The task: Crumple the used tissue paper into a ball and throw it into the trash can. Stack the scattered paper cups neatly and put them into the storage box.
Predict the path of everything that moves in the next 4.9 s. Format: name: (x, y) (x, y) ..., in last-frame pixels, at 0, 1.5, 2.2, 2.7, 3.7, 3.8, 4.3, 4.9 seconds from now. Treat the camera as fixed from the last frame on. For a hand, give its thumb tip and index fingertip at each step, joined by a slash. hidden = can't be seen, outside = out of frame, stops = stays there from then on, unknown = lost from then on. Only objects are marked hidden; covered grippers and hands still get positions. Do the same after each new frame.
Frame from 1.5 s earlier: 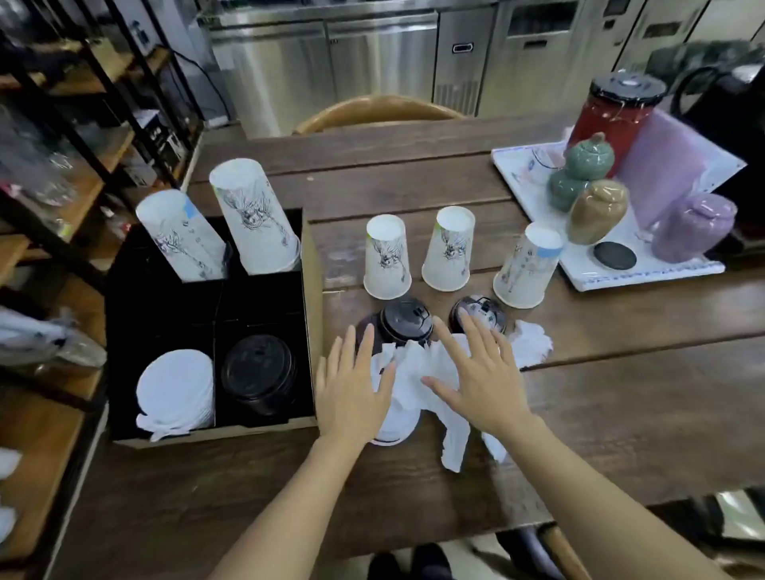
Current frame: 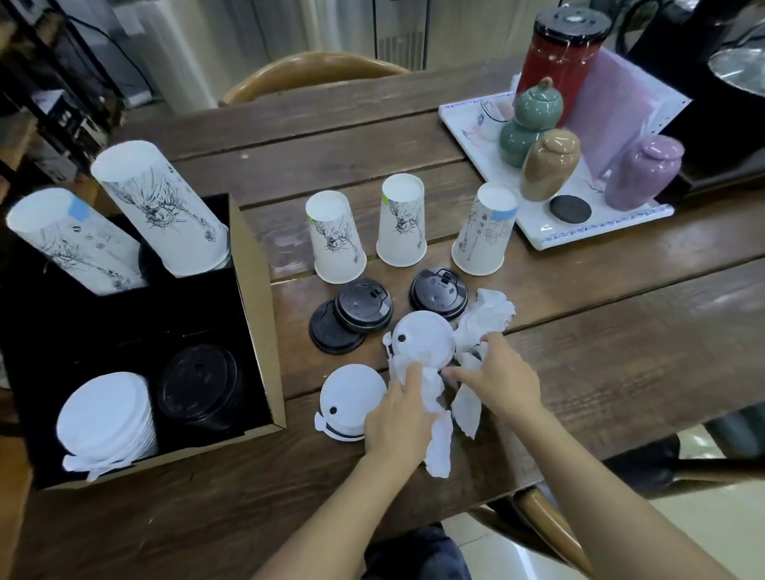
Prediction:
long white tissue: (433, 419) (474, 309) outside outside outside outside outside outside
crumpled white tissue: (480, 331) (543, 326) (287, 444) outside outside outside outside outside
left hand: (432, 404)/(419, 368) (468, 312)/(465, 310) (158, 476)/(151, 529) outside outside outside outside outside
right hand: (442, 369)/(476, 350) (531, 319)/(537, 325) (250, 436)/(291, 440) outside outside outside outside outside

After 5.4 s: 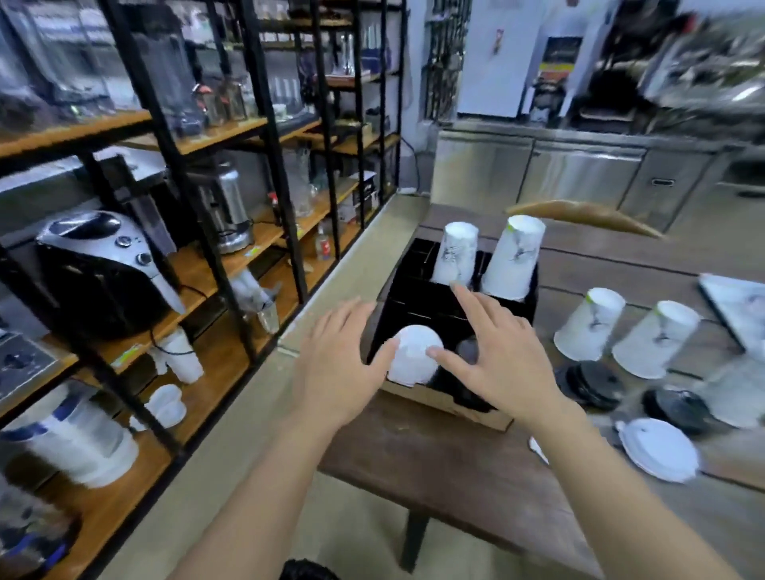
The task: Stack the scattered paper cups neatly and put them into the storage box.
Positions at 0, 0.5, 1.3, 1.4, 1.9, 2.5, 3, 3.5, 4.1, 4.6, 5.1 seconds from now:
white paper cup with green mark: (589, 324) (589, 324) (593, 317) (590, 320) (609, 283) (716, 272) (657, 334) (647, 335) outside outside (750, 297)
left hand: (393, 334)/(374, 297) (610, 304)/(586, 273) (614, 325)/(598, 297) (612, 325)/(598, 303) (639, 269)/(630, 261) (735, 254)/(731, 248) (665, 308)/(669, 305) (661, 293)/(641, 302) outside outside (757, 253)/(742, 257)
right hand: (428, 345)/(451, 278) (622, 325)/(645, 274) (607, 329)/(616, 294) (602, 333)/(607, 308) (615, 272)/(629, 263) (712, 267)/(745, 255) (665, 326)/(683, 312) (640, 331)/(662, 319) outside outside (734, 300)/outside

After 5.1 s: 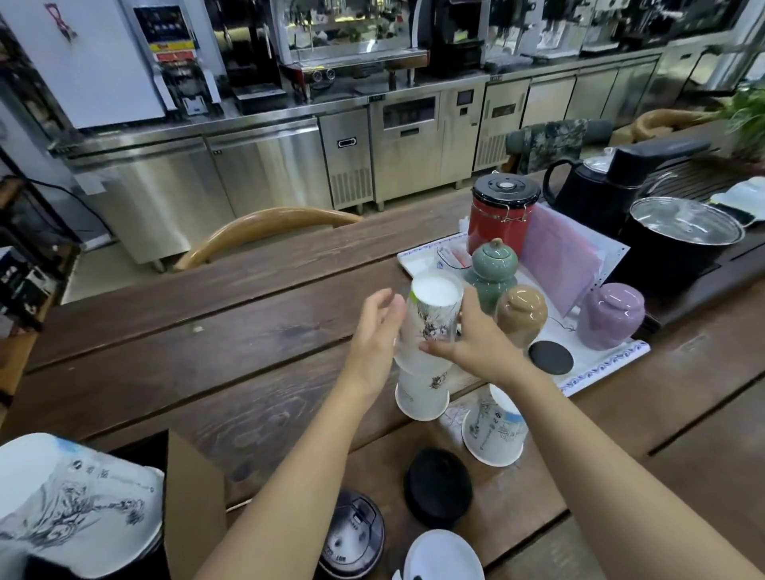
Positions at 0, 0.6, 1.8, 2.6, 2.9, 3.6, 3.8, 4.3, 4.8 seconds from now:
white paper cup with green mark: (430, 321) (421, 374) (526, 331) (495, 413) (480, 369) (71, 332) outside (36, 506) (53, 499)
white paper cup with green mark: (423, 390) (411, 399) (559, 408) hidden hidden hidden hidden hidden hidden
white paper cup with blue mark: (497, 426) (497, 426) (497, 426) (495, 462) hidden hidden hidden hidden hidden
left hand: (403, 295)/(398, 288) (398, 364)/(406, 369) (494, 322)/(513, 334) (461, 394)/(467, 400) (438, 354)/(451, 353) outside/(25, 298) outside outside/(16, 423) outside
right hand: (417, 345)/(438, 286) (405, 348)/(408, 353) (553, 259)/(514, 263) (512, 381)/(486, 387) (494, 340)/(463, 348) (47, 312)/(25, 312) outside (31, 386)/outside outside/(39, 469)

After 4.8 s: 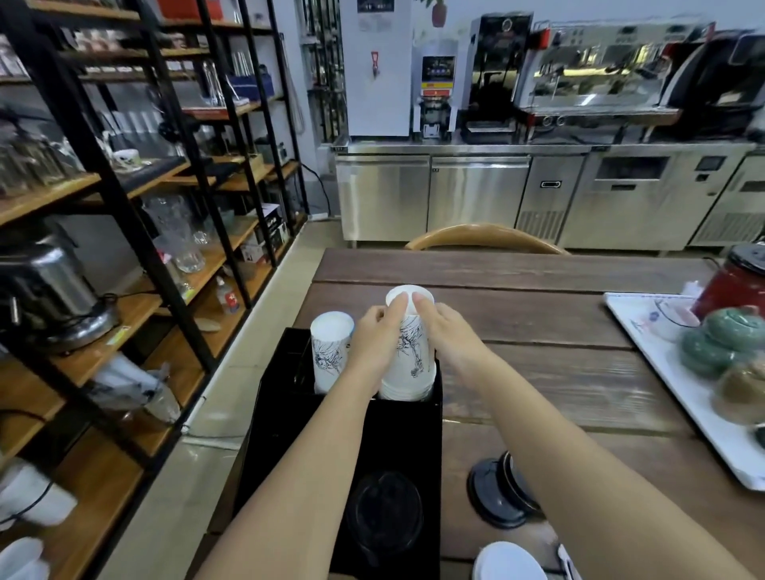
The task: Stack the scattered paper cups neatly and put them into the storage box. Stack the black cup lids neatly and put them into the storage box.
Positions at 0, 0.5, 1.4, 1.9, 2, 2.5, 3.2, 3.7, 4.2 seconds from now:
black cup lid: (518, 481) (518, 481) (573, 446) (627, 491) (619, 498) (624, 497) (581, 461) (513, 469) (504, 485)
left hand: (405, 292)/(404, 314) (505, 401)/(498, 382) (561, 438)/(552, 429) (610, 477)/(601, 481) (605, 485)/(591, 487) (619, 493)/(589, 474) (567, 441)/(566, 442) (488, 440)/(487, 448) (489, 461)/(473, 466)
right hand: (412, 293)/(408, 318) (523, 432)/(541, 422) (597, 451)/(599, 433) (643, 479)/(641, 468) (637, 487)/(634, 474) (630, 480)/(622, 468) (581, 440)/(575, 434) (519, 452)/(517, 445) (507, 473)/(508, 469)

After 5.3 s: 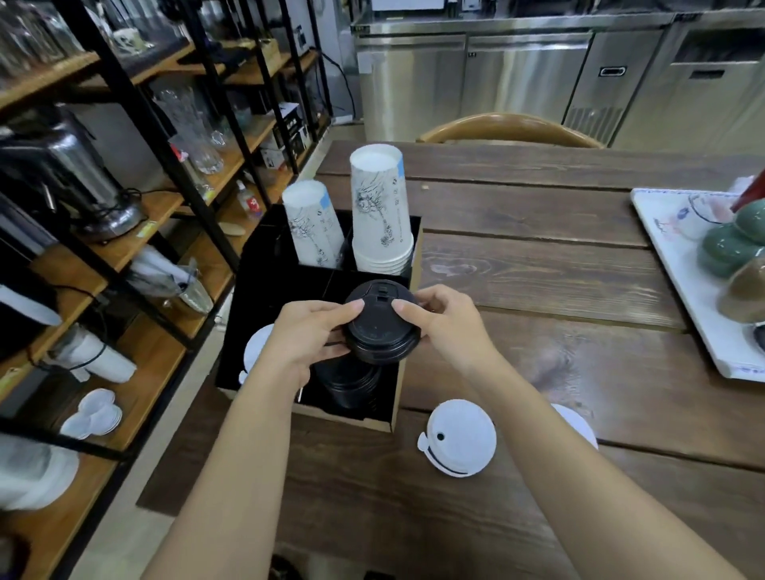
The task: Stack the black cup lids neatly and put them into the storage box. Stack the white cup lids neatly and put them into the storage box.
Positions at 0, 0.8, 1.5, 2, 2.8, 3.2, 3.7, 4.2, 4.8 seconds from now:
black cup lid: (381, 317) (326, 356) (353, 400) (353, 400) (379, 404) (379, 405) (343, 326) (341, 339) (341, 339)
left hand: (363, 303)/(363, 312) (326, 337)/(320, 353) (433, 388)/(437, 388) (435, 369)/(444, 371) (359, 378)/(344, 374) (377, 410)/(366, 370) (324, 317)/(323, 317) (306, 318)/(306, 315) (453, 474)/(442, 382)
right hand: (392, 299)/(402, 304) (360, 336)/(378, 341) (458, 427)/(482, 405) (403, 409)/(419, 374) (385, 409)/(397, 390) (398, 406)/(394, 385) (356, 315)/(371, 311) (367, 312)/(376, 312) (461, 423)/(483, 392)

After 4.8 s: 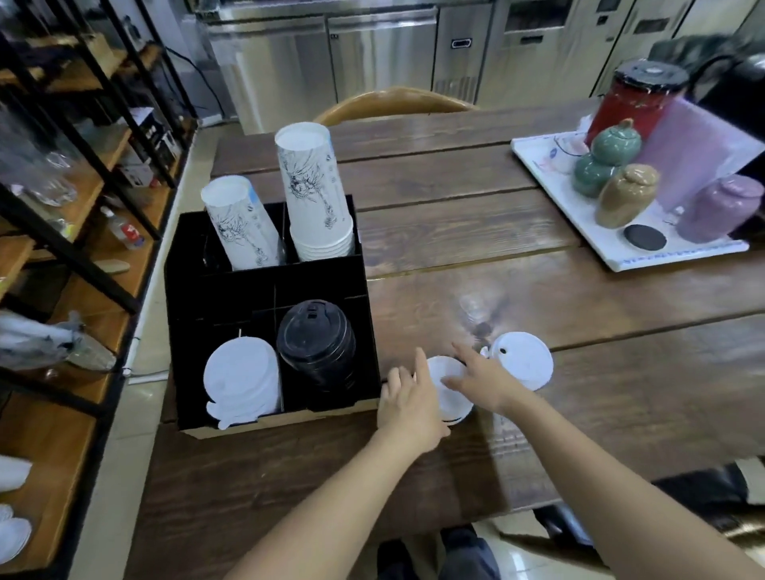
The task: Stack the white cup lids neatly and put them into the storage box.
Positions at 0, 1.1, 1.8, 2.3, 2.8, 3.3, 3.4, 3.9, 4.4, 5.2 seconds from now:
white cup lid: (448, 389) (533, 343) (524, 358) (509, 333) (430, 231) (216, 305) (204, 322) (224, 358) (226, 364) (202, 352)
left hand: (449, 421)/(415, 345) (515, 365)/(497, 305) (517, 367)/(490, 386) (495, 337)/(473, 336) (406, 235)/(381, 228) (209, 315)/(188, 320) (194, 332)/(190, 339) (221, 380)/(225, 390) (219, 385)/(215, 404) (305, 184)/(262, 146)
right hand: (442, 376)/(450, 343) (552, 330)/(557, 321) (526, 351)/(539, 355) (519, 335)/(519, 307) (459, 226)/(451, 227) (232, 273)/(227, 263) (218, 282)/(213, 276) (229, 325)/(221, 326) (231, 328)/(222, 329) (322, 226)/(360, 159)

